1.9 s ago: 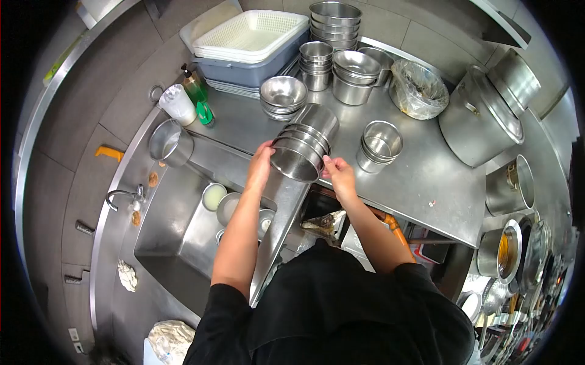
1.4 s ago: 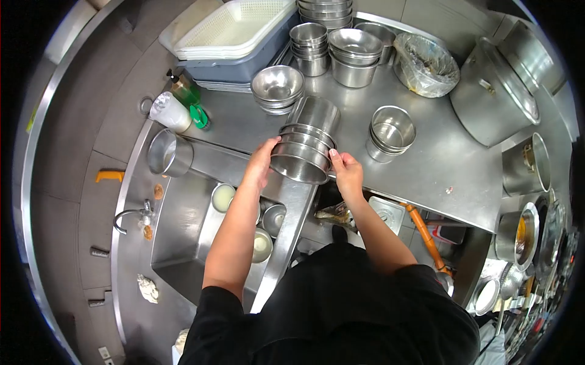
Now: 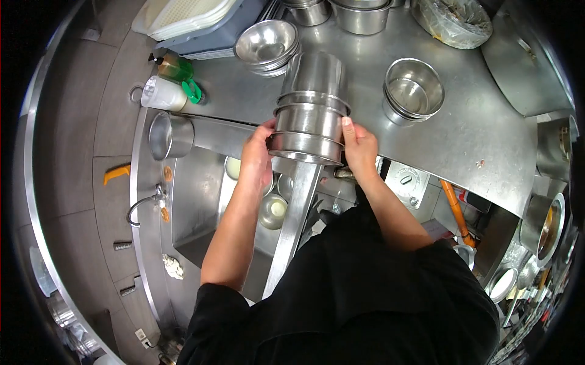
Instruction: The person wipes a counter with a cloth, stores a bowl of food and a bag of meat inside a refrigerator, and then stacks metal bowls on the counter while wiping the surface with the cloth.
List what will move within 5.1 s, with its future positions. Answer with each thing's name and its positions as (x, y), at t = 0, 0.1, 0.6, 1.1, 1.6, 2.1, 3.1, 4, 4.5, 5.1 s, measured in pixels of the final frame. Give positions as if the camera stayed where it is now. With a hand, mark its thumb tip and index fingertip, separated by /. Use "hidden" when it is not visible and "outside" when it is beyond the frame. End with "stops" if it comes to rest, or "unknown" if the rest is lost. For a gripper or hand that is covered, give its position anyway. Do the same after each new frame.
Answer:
deep steel pot: (307, 143) (308, 145) (284, 170) (277, 178) (232, 240) (177, 267) (211, 192) (256, 156) (236, 167) (200, 226)
deep steel pot: (310, 120) (311, 121) (305, 125) (292, 130) (277, 162) (175, 216) (253, 135) (269, 101) (270, 123) (248, 128)
nested pair of steel pots: (314, 82) (314, 81) (312, 91) (281, 91) (302, 80) (319, 82) (336, 52) stops
left hand: (268, 125)/(278, 120) (270, 127)/(277, 120) (256, 143)/(252, 129) (240, 158)/(234, 145) (228, 183)/(228, 176) (193, 252)/(186, 254) (221, 163)/(218, 161) (236, 143)/(246, 138) (218, 148)/(222, 155) (223, 216)/(229, 215)
right hand: (340, 120)/(346, 134) (346, 116)/(344, 133) (340, 133)/(342, 142) (329, 88)/(329, 73) (323, 92)/(332, 92) (333, 97)/(340, 97) (313, 111)/(319, 114) (299, 111)/(305, 127) (295, 93)/(304, 89) (269, 121)/(260, 117)

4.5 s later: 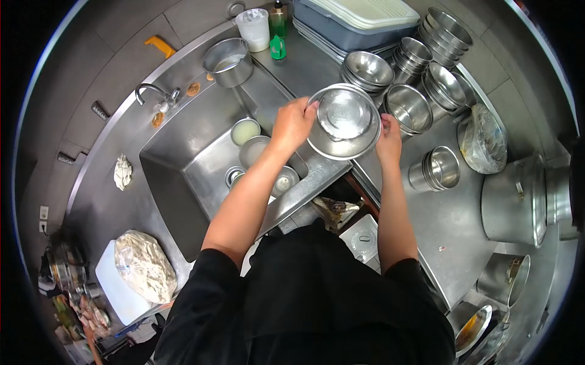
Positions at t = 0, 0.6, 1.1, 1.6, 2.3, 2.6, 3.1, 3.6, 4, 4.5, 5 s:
deep steel pot: (343, 121) (250, 133) (166, 201) (101, 214) (110, 217) stops
deep steel pot: (345, 119) (318, 109) (235, 129) (143, 198) (131, 202) stops
nested pair of steel pots: (406, 110) (406, 110) (406, 110) (406, 110) (406, 110) (406, 110) (434, 101) (478, 83) (465, 96) stops
left hand: (317, 101)/(308, 108) (231, 157)/(238, 160) (177, 208)/(181, 207) (96, 227)/(101, 230) (171, 144)/(168, 127) (393, 143)/(398, 117) (441, 116)/(432, 103) (485, 91)/(480, 78) (466, 86)/(465, 79) (444, 73)/(425, 69) (449, 71)/(443, 70)
right hand: (379, 115)/(383, 118) (343, 117)/(338, 110) (250, 135)/(239, 143) (138, 216)/(140, 209) (316, 198)/(316, 190) (425, 223)/(425, 217) (450, 212)/(453, 209) (434, 219)/(439, 214) (431, 218)/(436, 213) (454, 186)/(466, 176) (452, 218)/(458, 211)

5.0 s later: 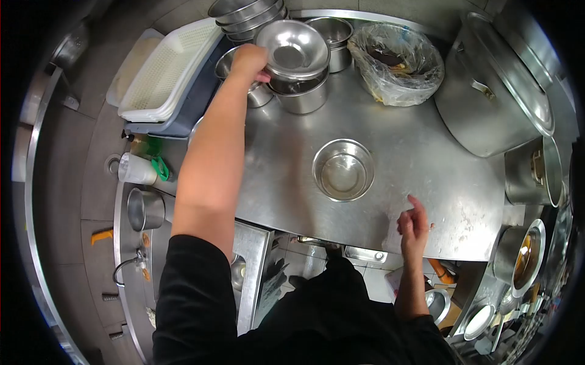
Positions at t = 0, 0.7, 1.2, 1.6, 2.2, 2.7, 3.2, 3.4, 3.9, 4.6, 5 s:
nested pair of steel pots: (330, 40) (330, 40) (330, 40) (330, 40) (330, 40) (311, 34) (401, 105) (431, 155) (446, 199) (415, 142) (438, 142)
stack of wide steel bowls: (292, 51) (245, 188) (243, 183) stops
deep steel pot: (299, 87) (294, 74) (292, 76) (282, 59) (324, 27) (321, 6) (448, 98) (471, 162) (483, 215) (453, 136) (454, 129)
wide steel pot: (302, 98) (302, 98) (302, 98) (302, 98) (302, 98) (302, 98) (299, 102) (293, 100) (311, 29) (323, 37) (323, 37)
stack of small steel pots: (343, 170) (343, 170) (343, 170) (343, 170) (343, 170) (343, 170) (343, 170) (343, 170) (343, 170) (343, 170) (366, 158)
left hand: (267, 52)/(265, 56) (222, 201)/(223, 201) (212, 208)/(220, 212) (204, 253)/(214, 253) (210, 270)/(218, 271) (200, 250)/(206, 250) (298, 122)/(291, 114) (304, 118)/(293, 118) (324, 47)/(313, 46) (291, 92)/(287, 70) (345, 191)/(345, 164)
right hand: (404, 212)/(408, 196) (285, 97)/(293, 89) (270, 98)/(281, 86) (264, 59)/(276, 52) (310, 46)/(311, 33) (312, 29)/(308, 9) (432, 136)/(439, 124) (459, 194)/(466, 184) (465, 241)/(472, 235) (435, 176)/(443, 162) (439, 153)/(445, 136)

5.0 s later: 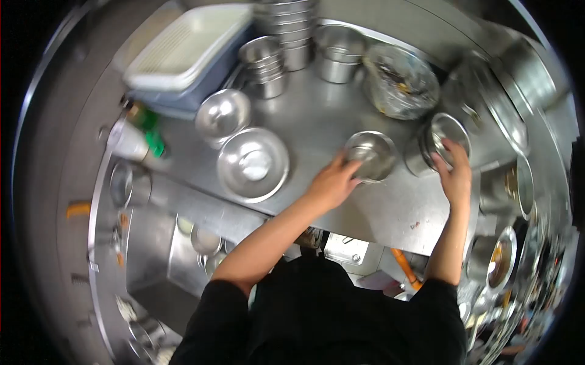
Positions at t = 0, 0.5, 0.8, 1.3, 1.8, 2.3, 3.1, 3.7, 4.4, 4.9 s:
nested pair of steel pots: (428, 151) (440, 152) stops
stack of small steel pots: (368, 157) (400, 150) (400, 150) (400, 150) (400, 150) (400, 150) (400, 150) (400, 150) (403, 156) (410, 142)
white cloth: (126, 308) (126, 308) (126, 308) (125, 306) (92, 309) (236, 162) (333, 97) (354, 139) (291, 98) (361, 137)
left hand: (355, 180)/(358, 156) (226, 259)/(215, 245) (133, 326)/(126, 324) (122, 308)/(115, 304) (81, 314)/(82, 311) (195, 126)/(192, 121) (344, 90)/(340, 86) (374, 144)/(372, 137) (300, 88)/(286, 80) (379, 141)/(381, 126)
right hand: (437, 154)/(443, 141) (320, 217)/(316, 212) (281, 216)/(279, 211) (317, 292)/(319, 292) (347, 292)/(347, 295) (375, 261)/(374, 256) (401, 225)/(403, 221) (400, 225)/(402, 220) (399, 174)/(409, 171) (407, 163)/(415, 161)

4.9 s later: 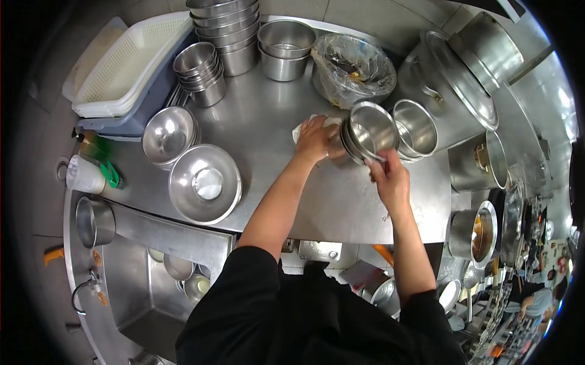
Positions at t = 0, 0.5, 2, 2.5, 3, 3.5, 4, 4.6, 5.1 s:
nested pair of steel pots: (411, 135) (411, 135) (445, 266) (436, 305) (412, 300) (437, 307) (438, 307) (438, 310) (441, 316)
deep steel pot: (415, 127) (415, 127) (448, 276) (446, 318) (427, 310) (448, 321) (449, 320) (447, 323) (448, 328)
stack of small steel pots: (369, 133) (276, 111) stops
white cloth: (315, 135) (319, 162) (453, 196) (436, 241) (332, 172) (432, 193) (445, 235) (424, 219) (455, 248)
left hand: (336, 136)/(336, 120) (335, 165)/(333, 152) (460, 204)/(462, 201) (440, 229)/(445, 225) (339, 168)/(336, 141) (443, 203)/(446, 186) (447, 231)/(452, 222) (431, 224)/(430, 203) (450, 252)/(458, 250)
right hand: (368, 158)/(376, 154) (297, 125)/(304, 111) (462, 283)/(465, 274) (449, 327)/(454, 318) (435, 318)/(439, 307) (455, 325)/(459, 314) (454, 325)/(458, 314) (453, 327)/(457, 317) (454, 333)/(458, 324)

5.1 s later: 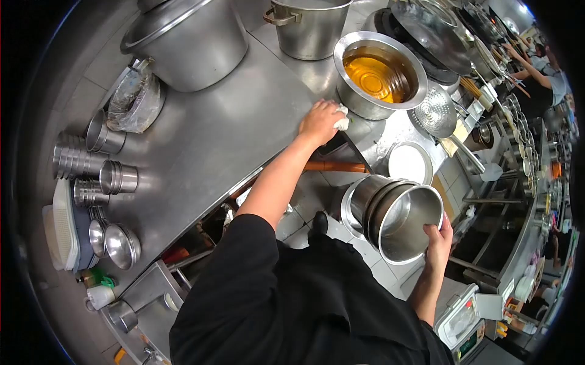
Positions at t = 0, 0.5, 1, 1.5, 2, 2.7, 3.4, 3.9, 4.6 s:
nested pair of steel pots: (382, 213) (357, 205) (362, 202) (344, 198) (284, 198) (354, 183) (252, 100) (217, 108) (217, 108)
deep steel pot: (409, 224) (384, 213) (385, 210) (371, 202) (300, 203) (379, 194) (256, 80) (208, 87) (208, 87)
white cloth: (336, 117) (213, 189) (298, 135) (202, 217) (159, 205) (263, 45) (234, 177) (175, 339) hidden
left hand: (335, 125)/(343, 114) (212, 194)/(208, 176) (302, 138)/(291, 117) (203, 221)/(193, 210) (165, 193)/(147, 195) (268, 45)/(264, 36) (236, 193)/(232, 178) (174, 335)/(173, 339) (203, 327)/(207, 320)
right hand: (427, 224)/(428, 206) (408, 207)/(406, 187) (408, 204)/(406, 185) (394, 188)/(388, 168) (339, 185)/(333, 165) (403, 190)/(402, 176) (291, 70)/(287, 59) (260, 74)/(263, 65) (287, 238)/(288, 236)

